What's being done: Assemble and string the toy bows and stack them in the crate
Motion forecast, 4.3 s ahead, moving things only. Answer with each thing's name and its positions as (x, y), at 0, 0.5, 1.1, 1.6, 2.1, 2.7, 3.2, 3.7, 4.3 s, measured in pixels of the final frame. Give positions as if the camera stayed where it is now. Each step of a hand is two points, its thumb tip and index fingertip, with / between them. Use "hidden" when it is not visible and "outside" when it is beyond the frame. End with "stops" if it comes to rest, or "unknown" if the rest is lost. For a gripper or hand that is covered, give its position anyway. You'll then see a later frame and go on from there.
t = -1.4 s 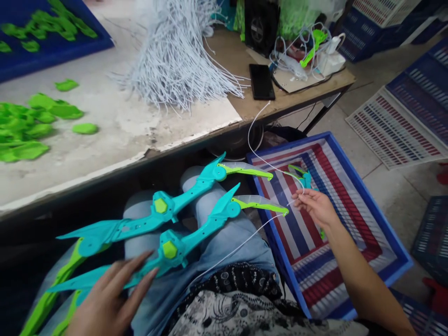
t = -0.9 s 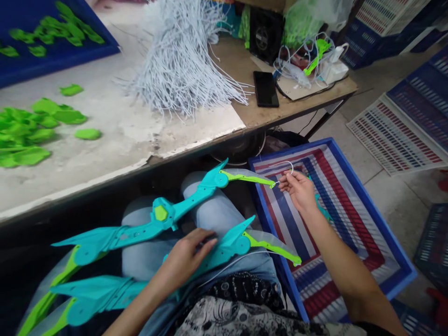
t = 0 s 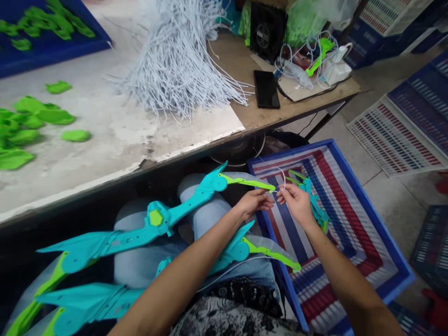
teal and green toy bow: (157, 219) (157, 219) (156, 219) (155, 218) (155, 219) (188, 204) (182, 206) (180, 207) (147, 227)
white bow string: (270, 201) (271, 196) (273, 191) (248, 197) (147, 252) outside (47, 306) (31, 309) outside
left hand: (268, 197)/(272, 193) (274, 191)/(274, 196) (275, 193)/(275, 195) (235, 200)/(235, 208) outside outside outside outside outside
right hand: (280, 188)/(278, 188) (279, 188)/(275, 188) (274, 184)/(273, 184) (269, 193)/(274, 173) (269, 196)/(268, 182) (137, 237)/(112, 234) (138, 230)/(127, 220) (133, 233)/(122, 223) outside

